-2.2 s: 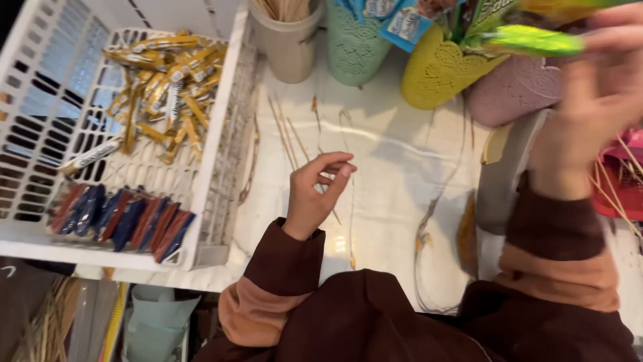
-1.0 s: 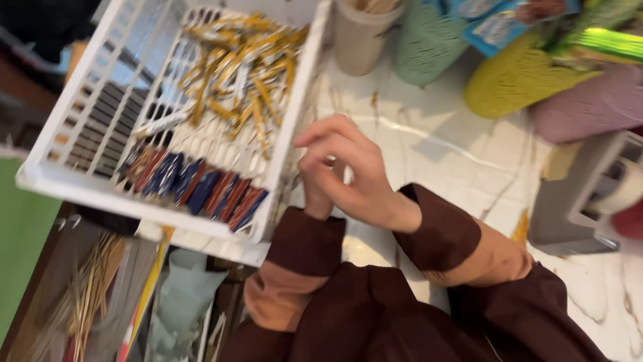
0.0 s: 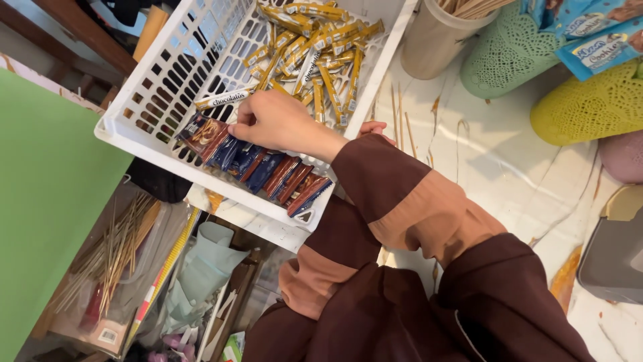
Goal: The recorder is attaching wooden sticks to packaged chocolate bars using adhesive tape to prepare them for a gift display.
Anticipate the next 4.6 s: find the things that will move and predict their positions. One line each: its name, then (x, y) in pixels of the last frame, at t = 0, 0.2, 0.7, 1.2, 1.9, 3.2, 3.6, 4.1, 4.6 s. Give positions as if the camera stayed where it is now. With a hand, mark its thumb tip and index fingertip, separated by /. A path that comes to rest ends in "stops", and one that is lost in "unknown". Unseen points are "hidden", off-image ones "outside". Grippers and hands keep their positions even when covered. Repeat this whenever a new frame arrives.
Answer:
blue and brown Arden chocolate bar: (227, 150) (225, 142) (234, 138) (440, 179) (406, 137) (405, 116) (475, 112) (492, 116) (487, 110)
thin wooden stick: hidden hidden hidden hidden outside (617, 182) (497, 185) (478, 190) (477, 193)
left hand: (382, 120)/(385, 116) (378, 118)/(380, 115) (360, 121)/(376, 111) (358, 134)/(415, 147) (408, 176)/(410, 134) (397, 145)/(406, 120) (451, 128)/(473, 110) (472, 145)/(475, 121) (483, 172)/(469, 119)
right hand: (233, 130)/(248, 131) (239, 122)/(244, 123) (250, 108)/(258, 115) (521, 136)/(518, 149) (478, 3)/(484, 11) outside (529, 143)/(522, 139) (490, 156)/(489, 157) (489, 157)/(490, 158)

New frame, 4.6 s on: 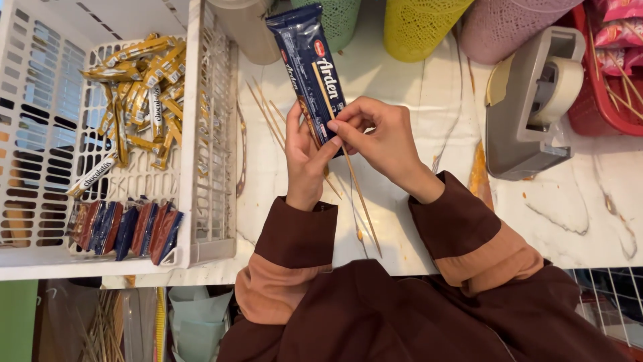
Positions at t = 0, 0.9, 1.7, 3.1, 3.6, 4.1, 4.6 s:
blue and brown Arden chocolate bar: (312, 80) (394, 105) (420, 119) (416, 121) (409, 117) (402, 115) (391, 107)
thin wooden stick: (347, 159) (399, 192) (418, 204) (413, 203) (410, 198) (407, 202) (400, 189)
piece of clear adhesive tape: hidden hidden hidden (533, 141) (531, 144) (526, 160) (429, 139)
left hand: (339, 139)/(308, 93) (401, 161)/(381, 110) (425, 169)/(411, 123) (420, 172)/(408, 126) (414, 168)/(401, 123) (412, 165)/(398, 119) (402, 161)/(380, 115)
right hand: (334, 124)/(338, 123) (423, 142)/(428, 144) (548, 129)/(541, 136) (543, 158)/(537, 165) (531, 156)/(523, 163) (521, 166)/(518, 171) (451, 143)/(429, 149)

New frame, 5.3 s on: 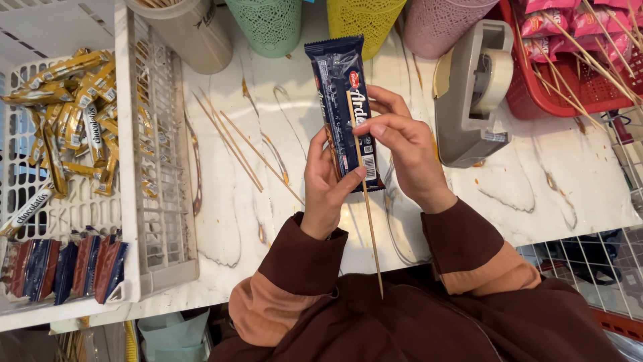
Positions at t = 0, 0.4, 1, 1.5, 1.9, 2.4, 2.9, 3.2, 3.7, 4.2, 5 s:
blue and brown Arden chocolate bar: (345, 114) (341, 116) (347, 121) (341, 123) (364, 131) (371, 138) (328, 125) (309, 121) (309, 129) (308, 140) (314, 131)
thin wooden stick: (365, 194) (361, 196) (359, 198) (349, 201) (342, 208) (346, 212) (342, 205) (337, 197) (336, 201) (332, 211) (342, 205)
piece of clear adhesive tape: (359, 130) (355, 135) (354, 140) (343, 131) (351, 139) (359, 140) (334, 136) (319, 138) (319, 144) (316, 156) (325, 147)
left hand: (363, 168)/(336, 123) (358, 168)/(333, 127) (352, 154)/(339, 133) (342, 152)/(332, 131) (347, 164)/(348, 139) (355, 167)/(357, 142) (337, 157)/(324, 135) (324, 158)/(305, 138) (318, 159)/(306, 150) (308, 156)/(306, 170) (322, 160)/(313, 154)
right hand: (377, 129)/(360, 133) (358, 144)/(352, 137) (376, 139)/(358, 138) (370, 155)/(344, 128) (397, 172)/(355, 129) (373, 167)/(355, 129) (361, 140)/(382, 51) (327, 151)/(330, 88) (325, 145)/(329, 96) (320, 153)/(325, 118) (329, 139)/(330, 100)

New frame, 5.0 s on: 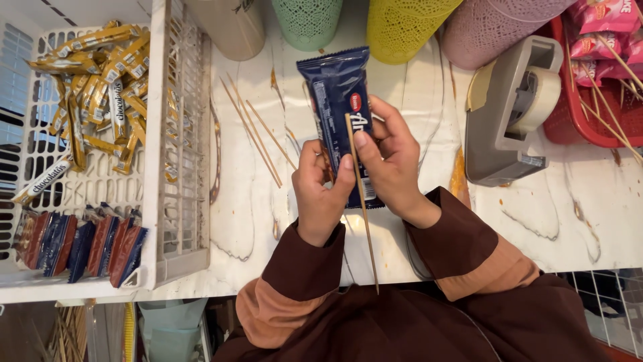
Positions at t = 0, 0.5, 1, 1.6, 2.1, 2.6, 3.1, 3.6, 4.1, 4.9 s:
blue and brown Arden chocolate bar: (344, 126) (324, 128) (325, 96) (591, 56) outside outside outside outside outside outside
thin wooden stick: (363, 203) (347, 205) (359, 197) hidden hidden hidden hidden hidden hidden hidden
piece of clear adhesive tape: (353, 143) (334, 147) hidden hidden hidden hidden hidden hidden hidden hidden
left hand: (348, 156)/(339, 149) (325, 149)/(326, 146) (373, 163)/(334, 118) (506, 181)/(530, 136) (480, 151)/(500, 125) (434, 133)/(441, 120) (413, 127)/(418, 115) (403, 121)/(409, 109) (401, 121)/(407, 111) (413, 156)/(412, 131)
right hand: (358, 135)/(364, 96) (342, 157)/(353, 98) (377, 176)/(401, 103) (528, 141)/(555, 83) outside outside outside outside outside outside

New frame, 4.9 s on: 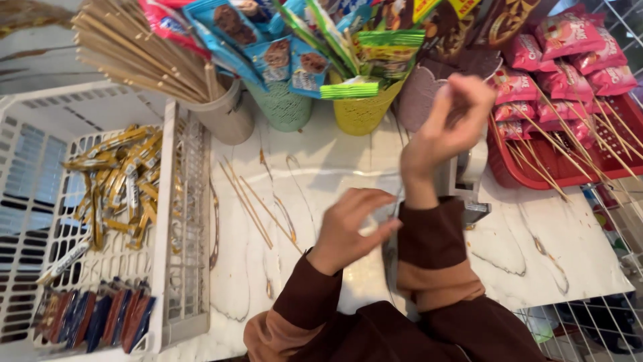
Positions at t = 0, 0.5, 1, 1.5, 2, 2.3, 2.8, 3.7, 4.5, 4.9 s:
blue and brown Arden chocolate bar: hidden hidden (33, 327) (33, 327) (54, 307) (49, 304) (121, 292) (218, 228) (213, 213) (224, 211)
thin wooden stick: hidden hidden hidden hidden hidden hidden hidden (222, 83) (244, 98) (300, 202)
left hand: (386, 215)/(381, 194) (316, 246)/(310, 241) (271, 263)/(264, 263) (204, 278)/(190, 264) (184, 273)/(179, 258) (193, 262)/(193, 248) (184, 252)/(212, 239) (215, 241)/(213, 213) (213, 228)/(213, 208) (218, 224)/(220, 193)
right hand: (445, 86)/(452, 80) (279, 145)/(278, 144) (199, 176)/(194, 176) (96, 303)/(97, 297) (89, 286)/(93, 269) (78, 287)/(82, 281) (173, 233)/(170, 234) (218, 98)/(223, 88) (232, 106)/(240, 103) (303, 195)/(303, 186)

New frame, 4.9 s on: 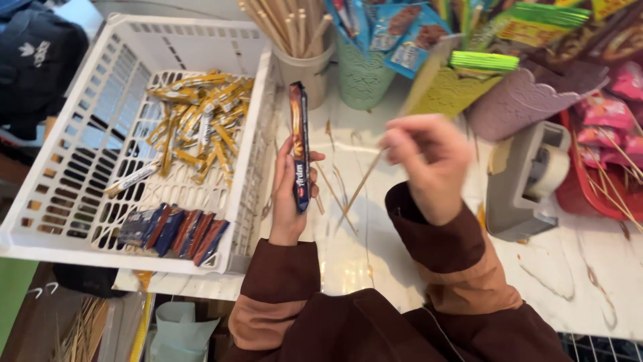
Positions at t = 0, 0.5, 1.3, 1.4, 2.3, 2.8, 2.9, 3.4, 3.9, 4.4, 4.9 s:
blue and brown Arden chocolate bar: (299, 147) (359, 140) (375, 140) (375, 142) (452, 167) (459, 182) (457, 182) (465, 190) (459, 188) (457, 184) (455, 182)
thin wooden stick: (390, 141) (371, 178) (377, 187) (379, 188) (430, 222) (432, 236) (431, 237) (438, 242) (436, 242) stops
left hand: (290, 159)/(293, 134) (356, 161)/(360, 143) (370, 168)/(372, 157) (371, 170)/(373, 160) (434, 213)/(435, 172) (443, 224)/(442, 185) (442, 224)/(441, 186) (451, 228)/(449, 191) (447, 226)/(445, 190) stops
right hand: (396, 134)/(397, 127) (377, 169)/(373, 163) (380, 172)/(383, 167) (382, 173)/(386, 167) (438, 212)/(446, 199) (559, 213)/(561, 210) (554, 212)/(553, 212) (539, 210)/(533, 208) (550, 214)/(546, 217) (531, 228)/(528, 232) (527, 227)/(525, 234)

